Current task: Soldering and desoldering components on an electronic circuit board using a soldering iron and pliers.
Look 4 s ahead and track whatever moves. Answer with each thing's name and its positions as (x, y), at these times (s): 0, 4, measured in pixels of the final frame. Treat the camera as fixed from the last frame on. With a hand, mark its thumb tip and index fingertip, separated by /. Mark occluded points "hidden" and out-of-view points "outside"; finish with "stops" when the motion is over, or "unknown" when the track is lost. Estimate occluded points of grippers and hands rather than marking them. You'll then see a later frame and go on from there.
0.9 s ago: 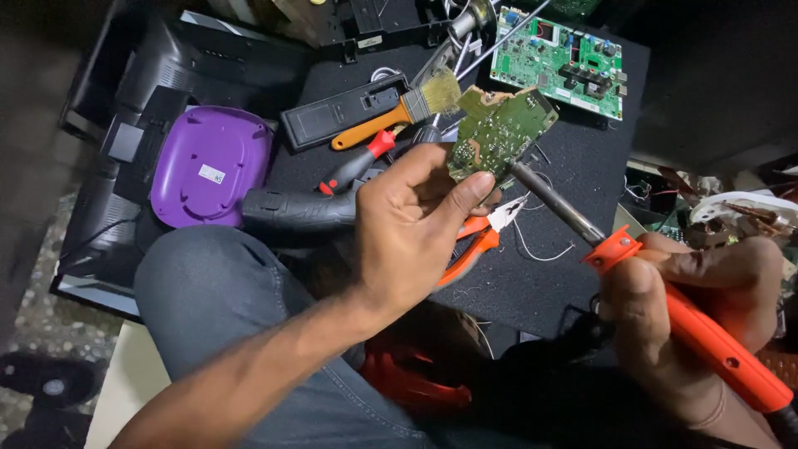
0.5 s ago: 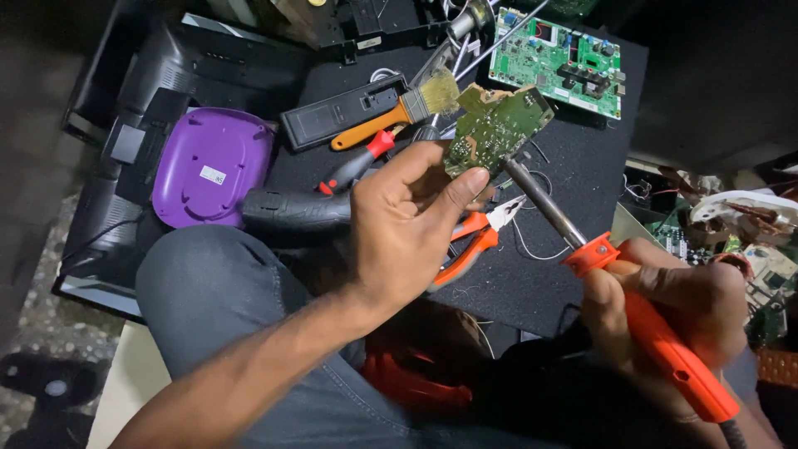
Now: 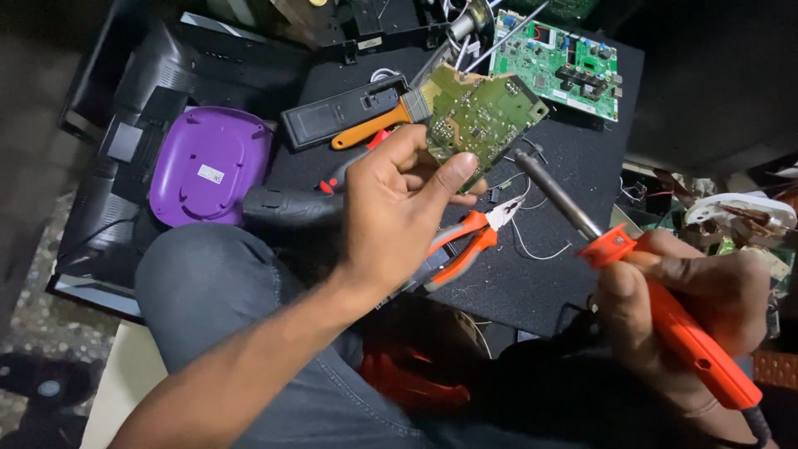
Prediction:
orange-handled soldering iron: (633, 274) (650, 265)
right hand: (615, 262)/(679, 290) (697, 250)/(713, 275)

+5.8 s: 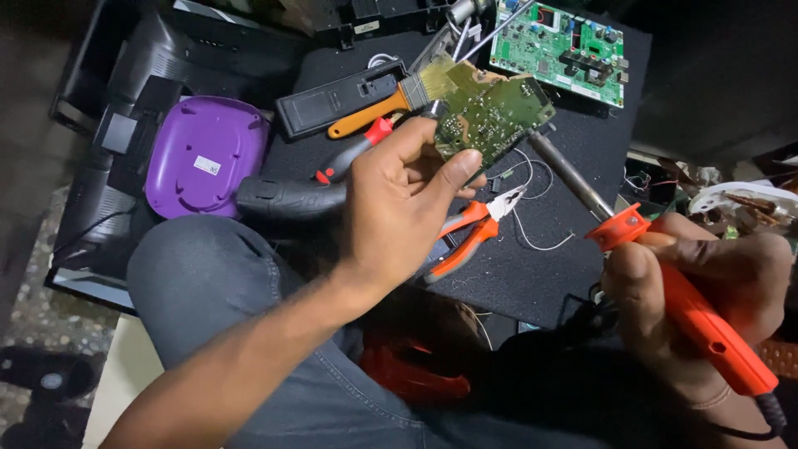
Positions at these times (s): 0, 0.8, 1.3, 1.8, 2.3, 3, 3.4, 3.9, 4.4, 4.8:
broken green and tan circuit board: (490, 117) (501, 128) (563, 199) (583, 205) (554, 225) (553, 230) (557, 231) (553, 228) (556, 232) (562, 232)
orange-handled soldering iron: (645, 257) (643, 253) (722, 165) (662, 173) (610, 189) (600, 193) (611, 200) (602, 195) (608, 199) (612, 197)
left hand: (476, 157)/(452, 173) (484, 167)/(476, 176) (535, 192)/(543, 183) (519, 210)/(561, 188) (533, 195)/(535, 188) (525, 198)/(521, 197) (522, 201)/(525, 219) (532, 204)/(528, 194) (546, 211)/(545, 209) (548, 229)/(544, 214)
right hand: (686, 236)/(668, 264) (626, 241)/(727, 238) (755, 212)/(728, 148) (608, 214)/(658, 165) (559, 236)/(610, 189) (555, 239)/(597, 186) (569, 232)/(605, 195) (556, 236)/(600, 192) (568, 232)/(606, 198) (579, 225)/(604, 202)

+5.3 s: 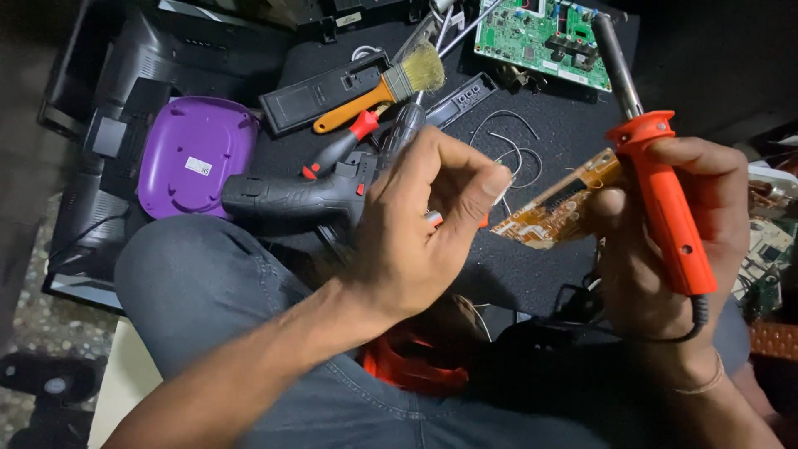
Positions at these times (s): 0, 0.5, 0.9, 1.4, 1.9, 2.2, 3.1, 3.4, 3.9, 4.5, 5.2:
broken green and tan circuit board: (561, 210) (557, 203) (564, 209) (559, 214) (547, 210) (550, 210) (581, 202) (585, 202) (586, 194) (568, 207) (567, 216)
orange-handled soldering iron: (648, 155) (611, 151) (631, 154) (638, 161) (611, 161) (627, 139) (671, 145) (677, 142) (673, 148) (665, 144) (640, 163)
left hand: (497, 180)/(486, 185) (532, 248)/(509, 238) (539, 243)/(513, 251) (560, 233)/(529, 258) (547, 223)/(506, 275) (533, 241)/(520, 220) (487, 177)/(551, 168) (498, 190)/(553, 168) (557, 252)/(553, 172) (519, 218)/(526, 243) (533, 216)/(532, 193)
right hand: (612, 193)/(654, 157) (578, 206)/(612, 146) (588, 205)/(627, 148) (586, 211)/(643, 157) (571, 209)/(614, 160) (578, 218)/(634, 143) (607, 259)/(681, 145) (613, 260)/(689, 140) (619, 253)/(688, 145) (584, 218)/(669, 150) (565, 232)/(646, 176)

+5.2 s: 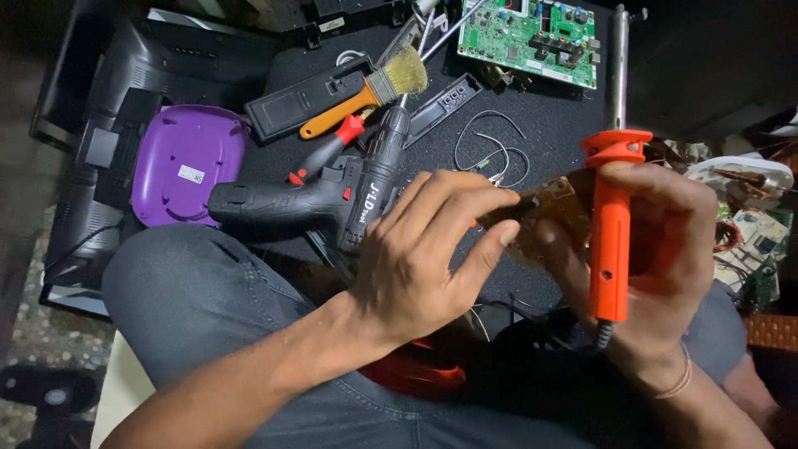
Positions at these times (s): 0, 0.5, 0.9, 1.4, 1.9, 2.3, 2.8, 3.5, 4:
broken green and tan circuit board: (544, 220) (540, 221) (542, 222) (550, 218) (545, 218) (541, 212) (548, 211) (538, 210) (545, 199)
orange-handled soldering iron: (615, 165) (604, 159) (605, 158) (623, 153) (616, 153) (617, 153) (613, 150) (652, 139) (637, 142)
left hand: (507, 221)/(508, 197) (502, 220)/(512, 202) (500, 219)/(509, 196) (500, 224)/(511, 205) (502, 224)/(505, 221) (501, 225)/(508, 213) (500, 218)/(514, 209) (475, 220)/(500, 176) (517, 236)/(524, 227)
right hand: (545, 234)/(621, 177) (562, 208)/(605, 155) (567, 206)/(612, 149) (576, 204)/(629, 146) (566, 208)/(621, 150) (563, 213)/(622, 152) (619, 220)/(609, 125) (580, 222)/(653, 139) (582, 209)/(640, 127)

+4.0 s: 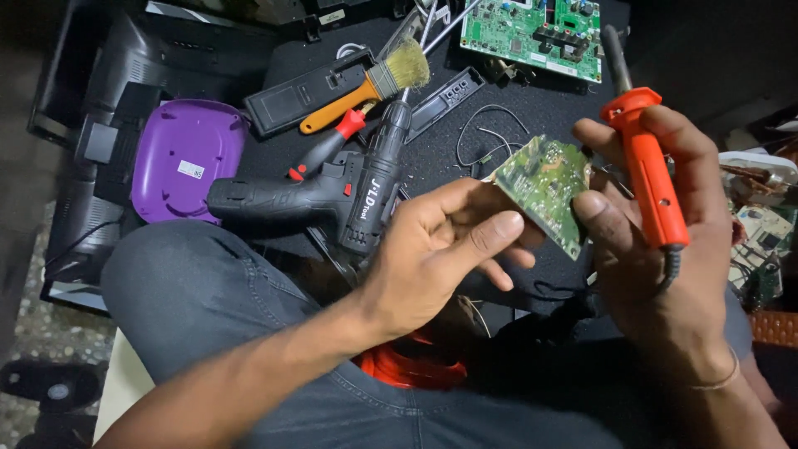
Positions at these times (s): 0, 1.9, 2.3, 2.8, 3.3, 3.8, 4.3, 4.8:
broken green and tan circuit board: (545, 190) (514, 160) (511, 159) (508, 159) (515, 162) (503, 172) (489, 167) (497, 173)
orange-handled soldering iron: (640, 130) (666, 263) (643, 262) (635, 259) (637, 257) (655, 256) (649, 252) (633, 259)
left hand: (517, 226)/(524, 218) (480, 204)/(472, 218) (482, 207)/(471, 212) (481, 208)/(474, 209) (489, 211)/(486, 212) (480, 215)/(476, 197) (476, 197)/(461, 165) (491, 216)/(480, 177)
right hand: (583, 199)/(643, 115) (677, 255)/(645, 263) (654, 260)/(638, 264) (628, 255)/(618, 294) (645, 253)/(632, 254) (655, 253)/(638, 273) (658, 260)/(629, 287) (637, 265)/(620, 270)

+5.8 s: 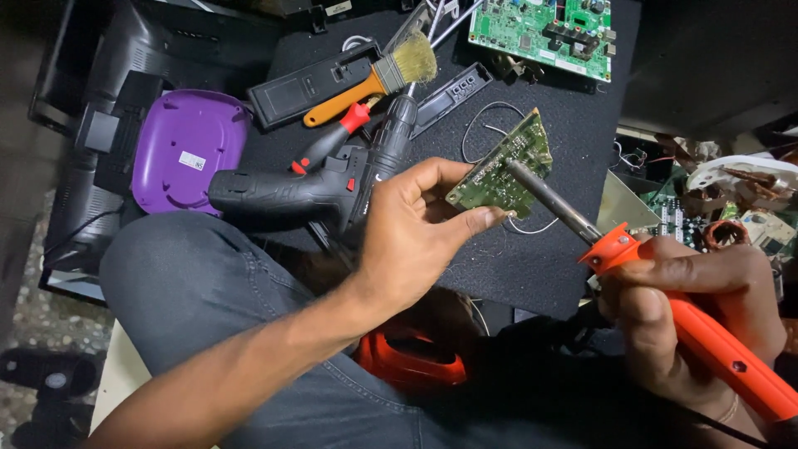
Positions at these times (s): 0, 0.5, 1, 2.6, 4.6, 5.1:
broken green and tan circuit board: (505, 171) (503, 169) (507, 170) (505, 170) (509, 188) (520, 195)
orange-handled soldering iron: (636, 274) (635, 274) (647, 267) (647, 260) hidden hidden
left hand: (502, 216)/(490, 184) (502, 217)/(489, 181) (504, 216)/(488, 181) (498, 211)/(485, 179) (495, 204)/(487, 213) (487, 222)/(490, 204)
right hand: (642, 272)/(660, 258) (643, 270)/(631, 262) (658, 275)/(671, 253) (659, 269)/(655, 247) unknown

